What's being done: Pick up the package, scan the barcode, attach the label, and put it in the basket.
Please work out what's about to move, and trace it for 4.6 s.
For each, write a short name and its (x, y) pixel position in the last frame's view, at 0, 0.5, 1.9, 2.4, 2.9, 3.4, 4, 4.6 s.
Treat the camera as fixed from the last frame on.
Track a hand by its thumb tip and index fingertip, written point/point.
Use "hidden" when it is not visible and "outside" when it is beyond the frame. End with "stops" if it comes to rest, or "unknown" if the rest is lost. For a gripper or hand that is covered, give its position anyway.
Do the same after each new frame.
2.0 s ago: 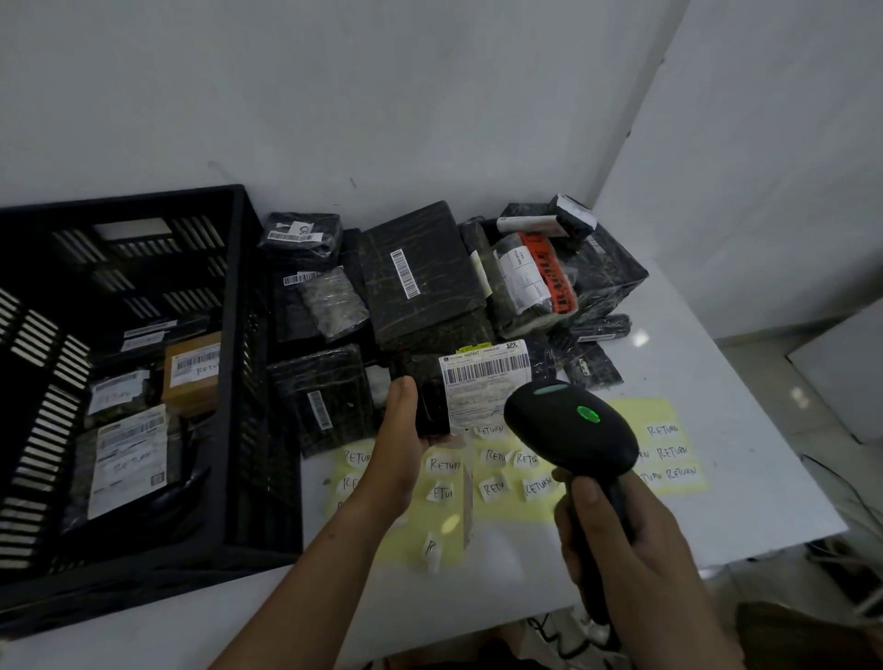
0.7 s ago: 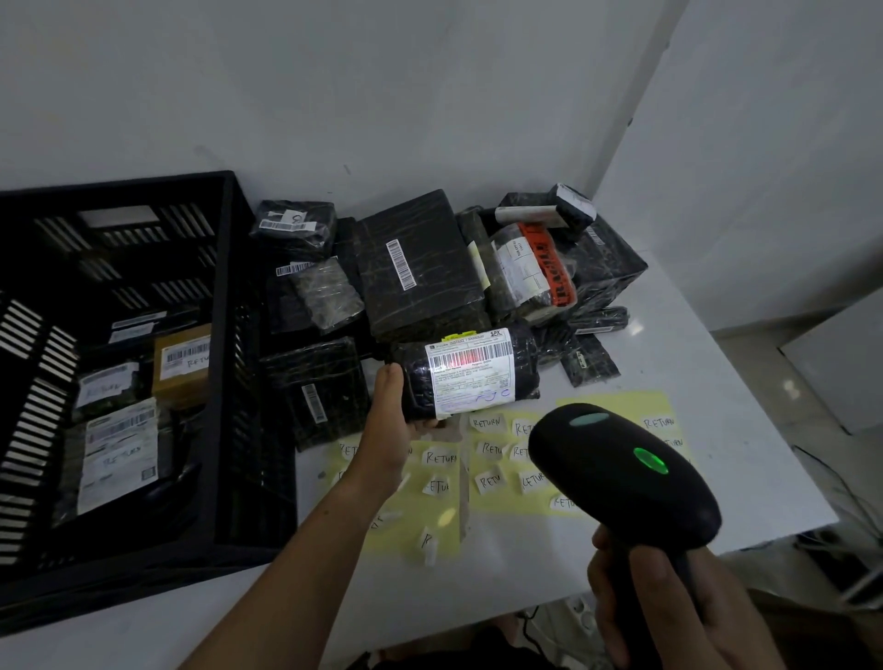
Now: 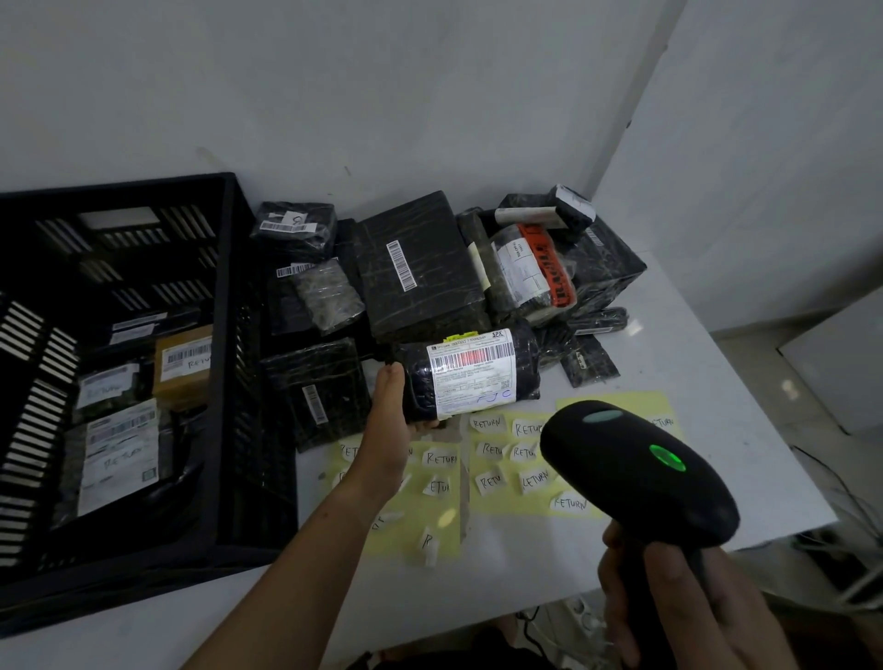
black handheld barcode scanner: hidden hidden (643, 379) (631, 392) (634, 401) stops
black cylindrical package with white shipping label: hidden hidden (477, 436) (475, 426) (471, 421) (504, 416) (511, 393) (502, 398)
white RETURN sticker: hidden hidden (568, 447) (568, 447) (567, 446) (601, 401) (530, 402) (518, 413)

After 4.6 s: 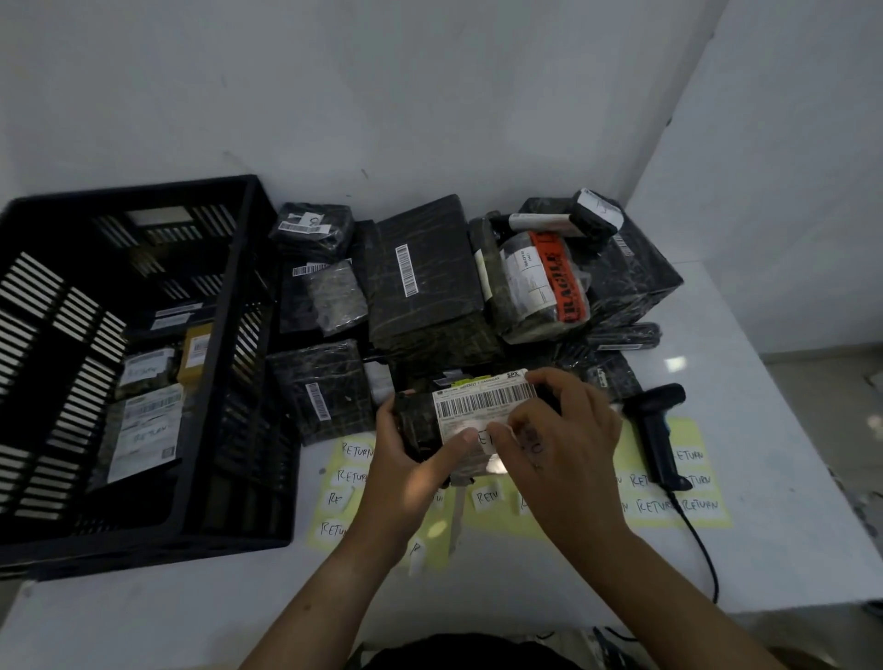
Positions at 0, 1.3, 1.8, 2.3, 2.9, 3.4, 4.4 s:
black cylindrical package with white shipping label: (477, 419) (451, 381) (446, 387) (251, 383) (121, 376) (124, 431) (138, 428)
white RETURN sticker: (490, 437) (451, 392) (447, 398) (258, 385) (118, 374) (124, 431) (135, 429)
left hand: (472, 432)/(424, 386) (445, 392)/(398, 342) (390, 372)/(370, 331) (53, 332)/(77, 296) outside outside (243, 321)/(256, 290)
right hand: (498, 426)/(514, 434) (471, 388)/(521, 345) (521, 381)/(519, 339) (339, 372)/(347, 335) (168, 368)/(190, 345) (150, 422)/(184, 403) (373, 395)/(395, 356)

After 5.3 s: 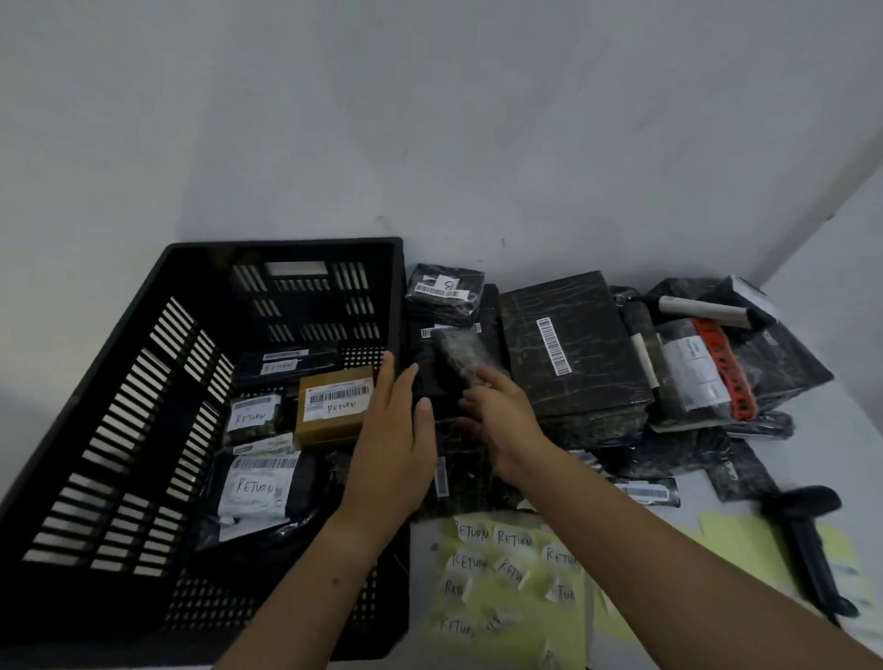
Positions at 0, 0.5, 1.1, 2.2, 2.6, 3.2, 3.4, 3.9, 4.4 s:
black handheld barcode scanner: (807, 539) (807, 539) (807, 539) (816, 522) (789, 525) (848, 595) (802, 650) outside outside
flat gray bubble-wrapped package: (468, 356) (565, 459) (678, 521) (685, 491) (669, 483) (611, 472) (588, 473) (571, 474) (570, 471)
left hand: (428, 398)/(416, 359) (491, 454)/(495, 384) (661, 526)/(671, 523) (677, 483)/(689, 491) (654, 466)/(669, 466) (566, 456)/(609, 466) (538, 458)/(582, 471) (527, 462)/(552, 470) (518, 455)/(558, 469)
right hand: (467, 391)/(474, 366) (621, 494)/(620, 464) (758, 528)/(751, 520) (798, 514)/(827, 523) (793, 549)/(812, 537) (852, 631)/(839, 650) outside outside outside

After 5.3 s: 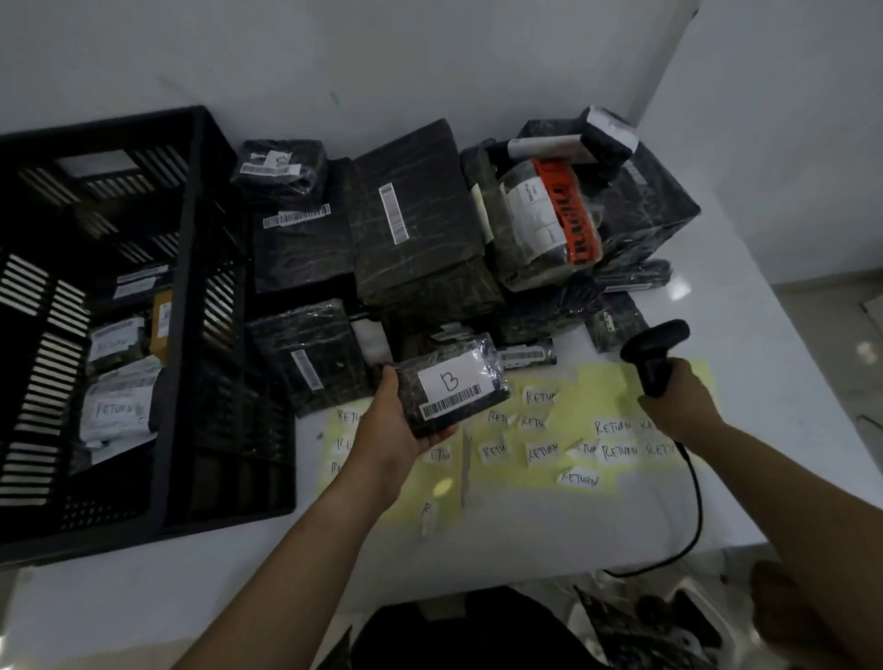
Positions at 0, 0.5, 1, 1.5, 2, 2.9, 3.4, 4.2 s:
black handheld barcode scanner: (654, 359) (648, 371) (651, 380) stops
flat gray bubble-wrapped package: (451, 384) (468, 396) (439, 377) (411, 379) (413, 372) (438, 386) (468, 406) (466, 412)
white RETURN sticker: (585, 449) (585, 449) (589, 451) (593, 454) (590, 450) (593, 421) (476, 415) (466, 408)
left hand: (390, 369)/(435, 378) (410, 381)/(450, 390) (376, 368)/(420, 370) (345, 373)/(388, 368) (347, 366)/(393, 364) (377, 374)/(420, 378) (439, 408)/(439, 403) (476, 423)/(444, 383)
right hand: (654, 407)/(660, 383) (631, 416)/(665, 379) (585, 445)/(611, 454) (597, 451)/(608, 447) (589, 448)/(608, 473) (595, 417)/(610, 443) (487, 406)/(520, 429) (478, 391)/(508, 415)

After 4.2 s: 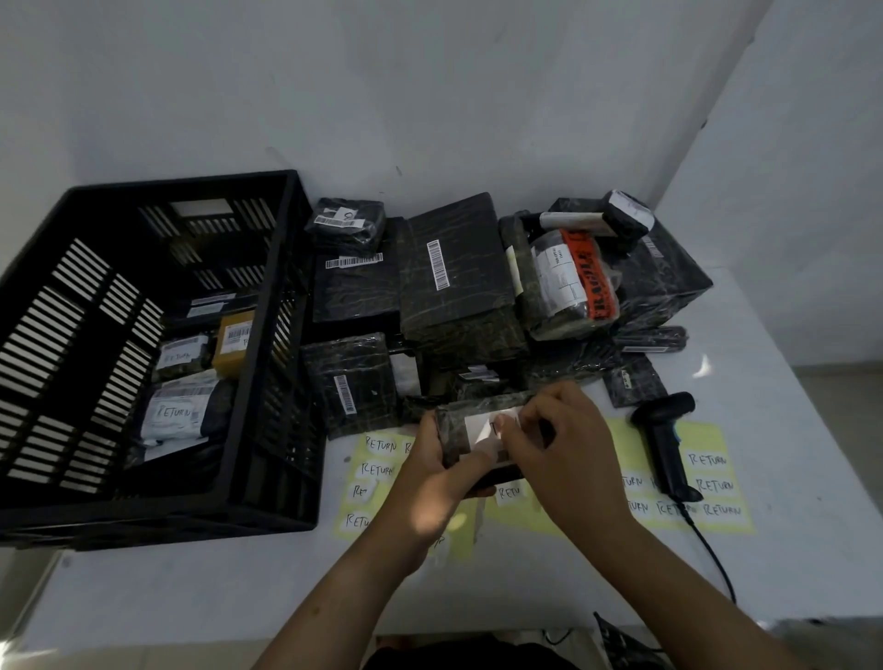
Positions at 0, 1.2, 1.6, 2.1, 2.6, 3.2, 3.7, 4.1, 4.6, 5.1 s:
flat gray bubble-wrapped package: (490, 435) (504, 413) (486, 402) (409, 388) (152, 345) (171, 358) (167, 357) (170, 359) (178, 357) (178, 357)
white RETURN sticker: (490, 431) (499, 403) (482, 392) (412, 373) (160, 330) (172, 352) stops
left hand: (499, 444)/(471, 410) (488, 393)/(482, 406) (450, 379)/(457, 391) (293, 358)/(294, 327) outside/(28, 304) (38, 289)/(70, 287) (32, 289)/(61, 278) (32, 290)/(63, 279) (106, 277)/(119, 261) (297, 244)/(268, 215)
right hand: (502, 417)/(527, 441) (514, 396)/(535, 397) (531, 402)/(534, 381) (451, 393)/(459, 371) (192, 343)/(202, 320) (186, 351)/(203, 334) (194, 375)/(197, 367) (192, 385)/(202, 368) (178, 266)/(171, 246) (358, 223)/(368, 193)

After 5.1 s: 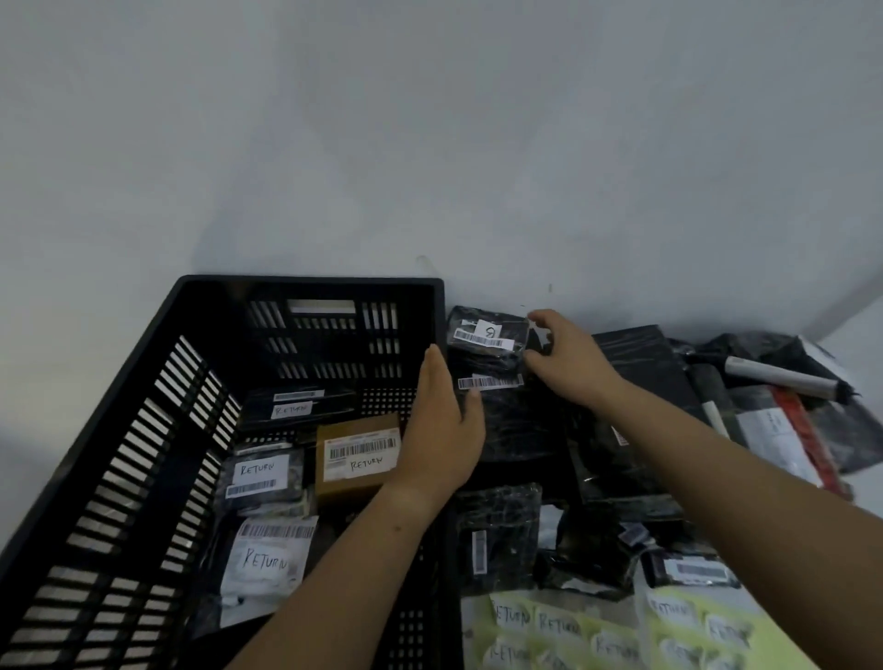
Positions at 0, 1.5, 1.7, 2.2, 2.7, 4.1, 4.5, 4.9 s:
black handheld barcode scanner: outside outside outside outside (810, 601) outside outside outside
small black wrapped box marked B: (488, 340) (755, 577) outside (767, 653) (718, 625) (699, 591) (704, 595) (691, 589)
left hand: (475, 385)/(433, 341) (763, 633)/(735, 612) outside outside/(779, 663) (753, 637)/(748, 619) (689, 609)/(716, 590) (693, 618)/(726, 595) (684, 608)/(695, 598)
right hand: (524, 353)/(529, 316) outside/(849, 598) outside outside outside/(870, 637) outside outside unknown

